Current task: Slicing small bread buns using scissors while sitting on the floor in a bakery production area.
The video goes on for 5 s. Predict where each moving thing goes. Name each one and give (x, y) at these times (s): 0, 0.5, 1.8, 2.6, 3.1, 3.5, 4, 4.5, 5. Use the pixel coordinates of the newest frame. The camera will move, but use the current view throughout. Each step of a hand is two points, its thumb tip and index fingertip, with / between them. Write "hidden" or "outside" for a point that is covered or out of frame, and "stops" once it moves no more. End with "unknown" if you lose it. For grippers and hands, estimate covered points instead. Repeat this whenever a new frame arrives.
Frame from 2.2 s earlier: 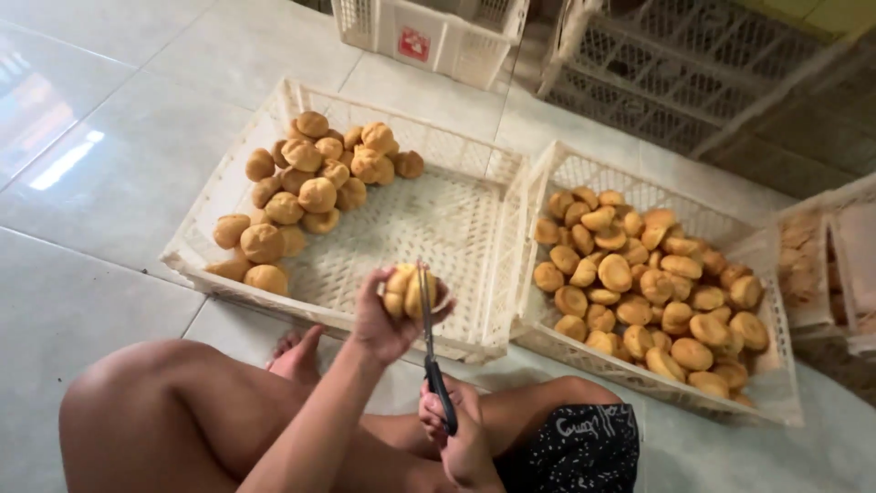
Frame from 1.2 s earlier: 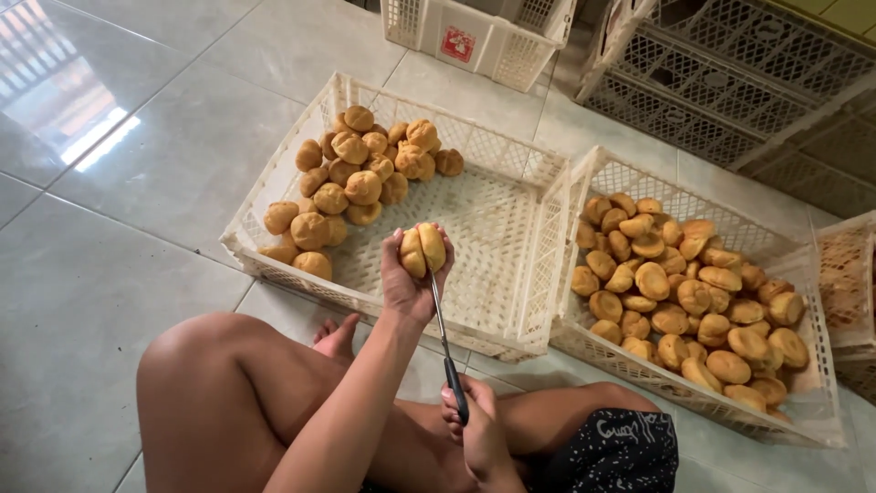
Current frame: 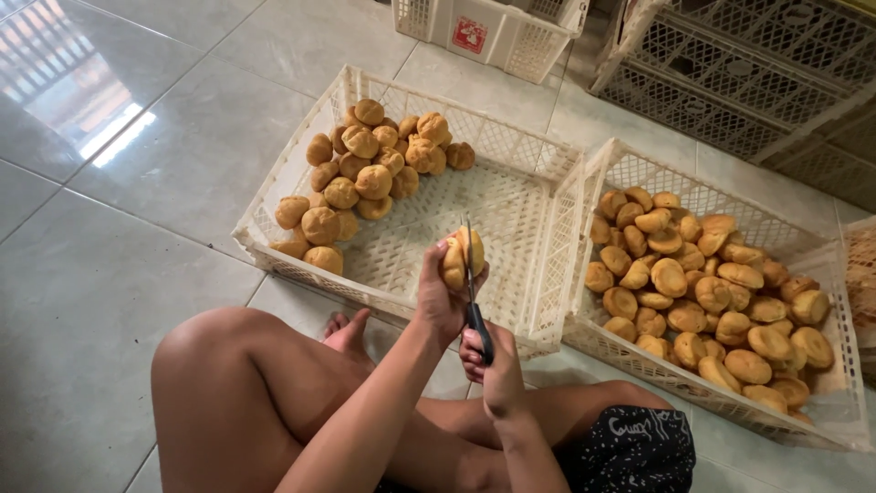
black-handled scissors: (472, 301) (452, 359) (449, 307) (450, 329) (457, 349) (461, 341) (467, 333) (548, 327) (596, 321)
small golden bun: (453, 262) (414, 238) (429, 243) (427, 251) (428, 253) (435, 259) (452, 265) (443, 252) hidden
small golden bun: (472, 253) (436, 234) (454, 242) (455, 252) (457, 254) (462, 263) (488, 323) (477, 356) (489, 345)
left hand: (441, 244)/(458, 235) (399, 219)/(410, 214) (413, 225)/(427, 223) (410, 223)/(429, 225) (421, 226)/(434, 228) (437, 237)/(450, 238) (461, 270)/(478, 236) (419, 219)/(447, 235) (530, 390)/(538, 376)
right hand: (472, 331)/(472, 346) (453, 396)/(451, 403) (447, 339)/(448, 350) (452, 368)/(447, 373) (458, 394)/(456, 402) (462, 383)/(461, 394) (466, 371)/(463, 380) (539, 356)/(530, 358) (577, 353)/(570, 353)

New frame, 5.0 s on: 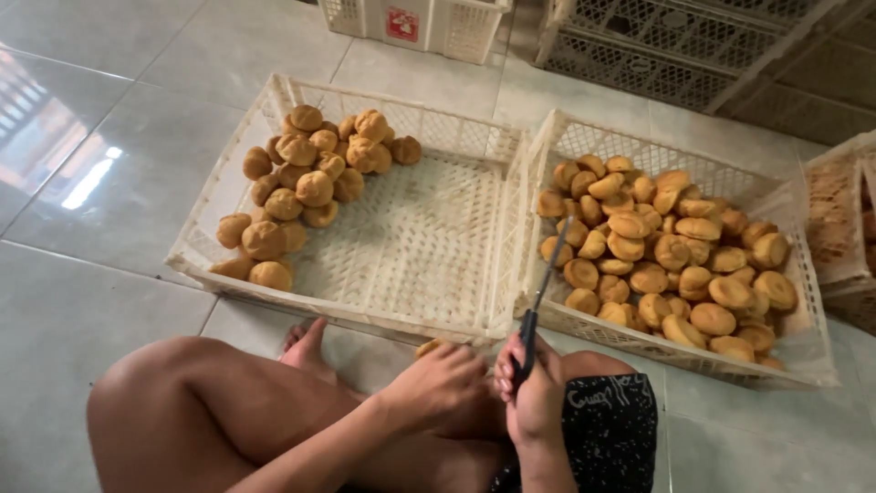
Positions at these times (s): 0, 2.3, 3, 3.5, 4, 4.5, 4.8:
black-handled scissors: (532, 310) (533, 331) (490, 332) (493, 323) (380, 395) (377, 385) (381, 361)
pair of golden buns: hidden (416, 256) (425, 353) (408, 342) (316, 286) (320, 288) (353, 303)
left hand: (475, 389)/(483, 374) (422, 264)/(432, 257) (419, 362)/(429, 324) (381, 316)/(410, 303) (284, 262)/(306, 256) (291, 264)/(312, 260) (334, 279)/(350, 278)
right hand: (518, 345)/(510, 346) (515, 365)/(508, 369) (456, 362)/(463, 349) (463, 345)/(460, 351) (388, 439)/(385, 441) (384, 425)/(383, 430) (386, 402)/(386, 410)

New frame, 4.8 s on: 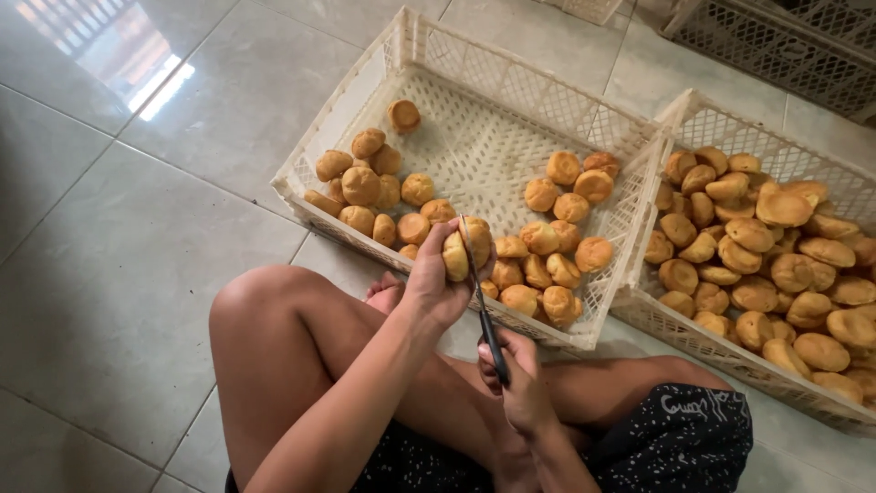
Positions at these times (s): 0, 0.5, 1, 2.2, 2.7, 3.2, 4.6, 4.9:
black-handled scissors: (483, 310) (475, 334) (465, 321) (473, 300) (561, 315) (570, 304) (549, 303) (602, 278)
pair of golden buns: (467, 248) (435, 219) (430, 212) (470, 234) (684, 157) hidden hidden hidden
left hand: (453, 222)/(466, 223) (405, 186)/(427, 189) (409, 182)/(424, 183) (444, 203)/(464, 211) (611, 172)/(603, 180) (540, 268)/(574, 267) (484, 250)/(523, 257) (505, 247)/(517, 242)
right hand: (485, 349)/(483, 356) (477, 373)/(480, 384) (471, 360)/(471, 368) (474, 338)/(470, 347) (554, 367)/(536, 362) (561, 350)/(543, 345) (541, 296)/(522, 314) (558, 286)/(549, 306)

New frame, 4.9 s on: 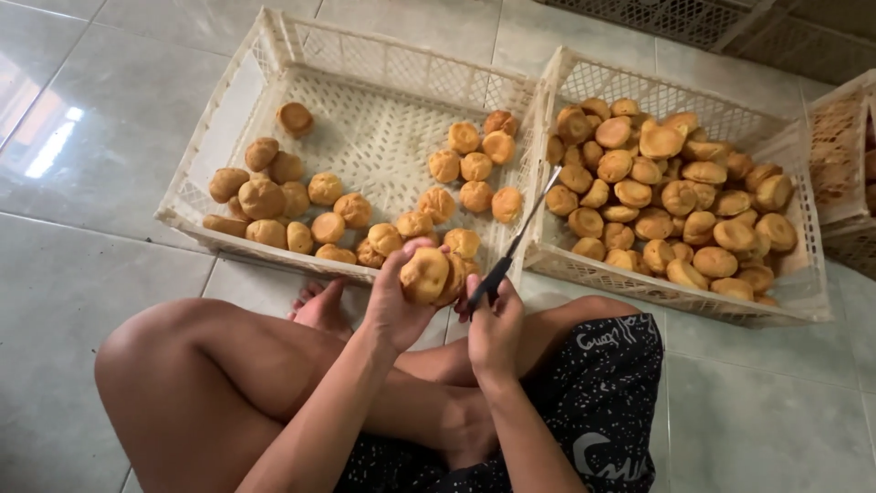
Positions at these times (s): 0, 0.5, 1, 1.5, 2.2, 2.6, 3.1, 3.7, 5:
black-handled scissors: (508, 256) (479, 262) (417, 334) (403, 330) (394, 302) (398, 324) (397, 335) (383, 301) (416, 307)
pair of golden buns: (433, 277) (433, 285) (343, 237) (324, 232) (351, 243) (329, 234) (308, 220) (356, 232) (399, 231)
left hand: (412, 246)/(426, 238) (422, 254)/(449, 255) (311, 218)/(326, 208) (287, 217)/(305, 205) (318, 228)/(344, 214) (294, 213)/(312, 201) (266, 199)/(300, 186) (322, 212)/(358, 201) (363, 243)/(384, 195)
right hand: (469, 272)/(466, 293) (434, 297)/(453, 296) (434, 373)/(429, 382) (422, 359)/(424, 379) (406, 336)/(406, 348) (409, 361)/(416, 376) (411, 371)/(425, 386) (392, 340)/(394, 355) (412, 342)/(408, 341)

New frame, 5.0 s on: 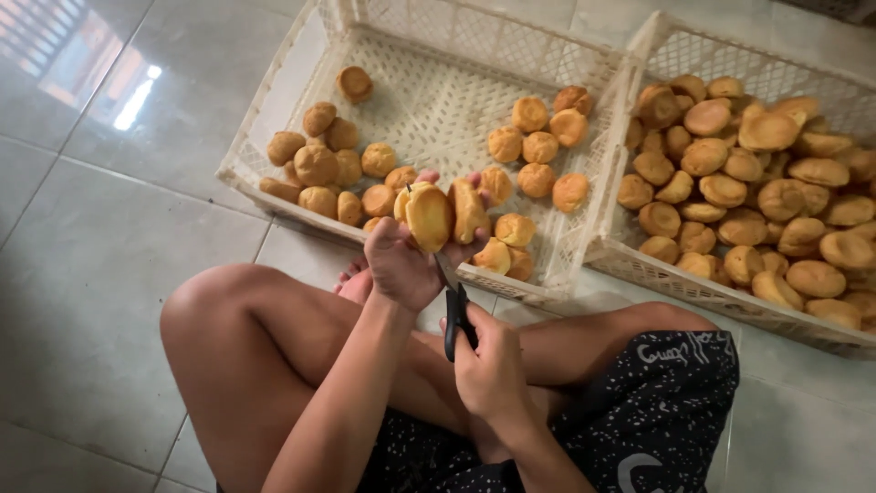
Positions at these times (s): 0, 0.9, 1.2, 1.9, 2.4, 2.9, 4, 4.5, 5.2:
black-handled scissors: (454, 294) (528, 290) (547, 284) (609, 264) (597, 285) (562, 270) (459, 310) (462, 279) (455, 309)
pair of golden buns: hidden hidden (550, 213) (524, 269) (486, 289) (504, 293) (395, 190) (430, 211) (395, 184)
left hand: (404, 225)/(429, 176) (557, 237)/(580, 178) (539, 241)/(570, 198) (487, 251)/(508, 236) (456, 258)/(484, 248) (487, 266)/(521, 246) (357, 171)/(380, 168) (397, 191)/(425, 188) (356, 165)/(382, 159)
right hand: (448, 330)/(444, 328) (520, 346)/(518, 348) (535, 330)/(531, 337) (574, 304)/(541, 277) (540, 297)/(542, 300) (519, 318)/(526, 315) (473, 349)/(463, 350) (469, 318)/(469, 321) (464, 347)/(465, 357)

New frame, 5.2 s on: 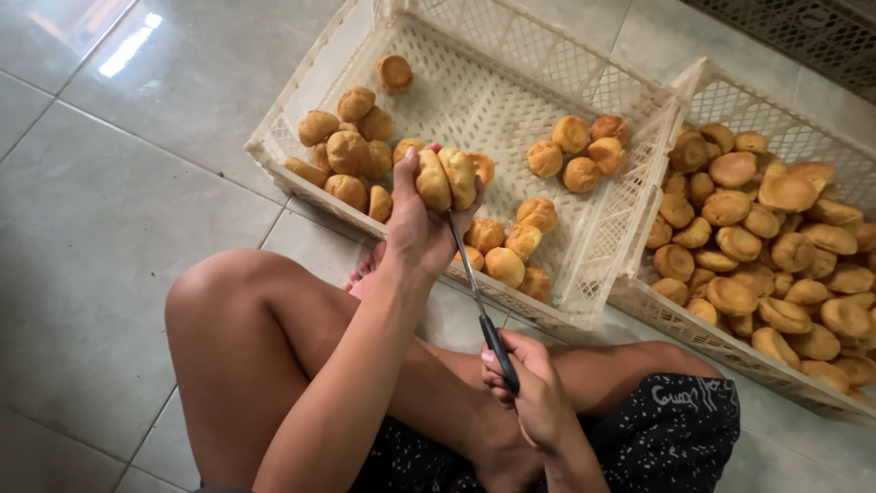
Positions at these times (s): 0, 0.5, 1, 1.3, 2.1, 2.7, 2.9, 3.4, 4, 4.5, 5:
black-handled scissors: (483, 315) (477, 277) (481, 276) (493, 283) (582, 306) (525, 293) (514, 283) (533, 262) (462, 321) (455, 334) (456, 329)
pair of golden buns: (445, 179) (470, 199) (480, 205) (509, 194) hidden hidden hidden hidden hidden hidden hidden
pair of golden buns: hidden hidden hidden hidden (557, 161) (453, 239) (482, 258) (492, 273) (438, 205) (412, 196) (411, 198)
left hand: (410, 153)/(434, 151) (444, 170)/(467, 174) (459, 179)/(477, 173) (488, 187)/(501, 162) (565, 179)/(563, 146) (456, 236)/(465, 215) (492, 255)/(486, 211) (483, 235)/(514, 233) (408, 178)/(436, 173) (375, 175)/(400, 168) (373, 172)/(399, 168)
right hand: (488, 354)/(487, 364) (479, 315)/(477, 319) (477, 321)/(471, 330) (493, 327)/(485, 330) (576, 349)/(554, 342) (507, 333)/(503, 329) (501, 313)/(493, 332) (499, 289)/(512, 303) (455, 370)/(451, 369) (459, 378)/(456, 382) (460, 372)/(457, 376)

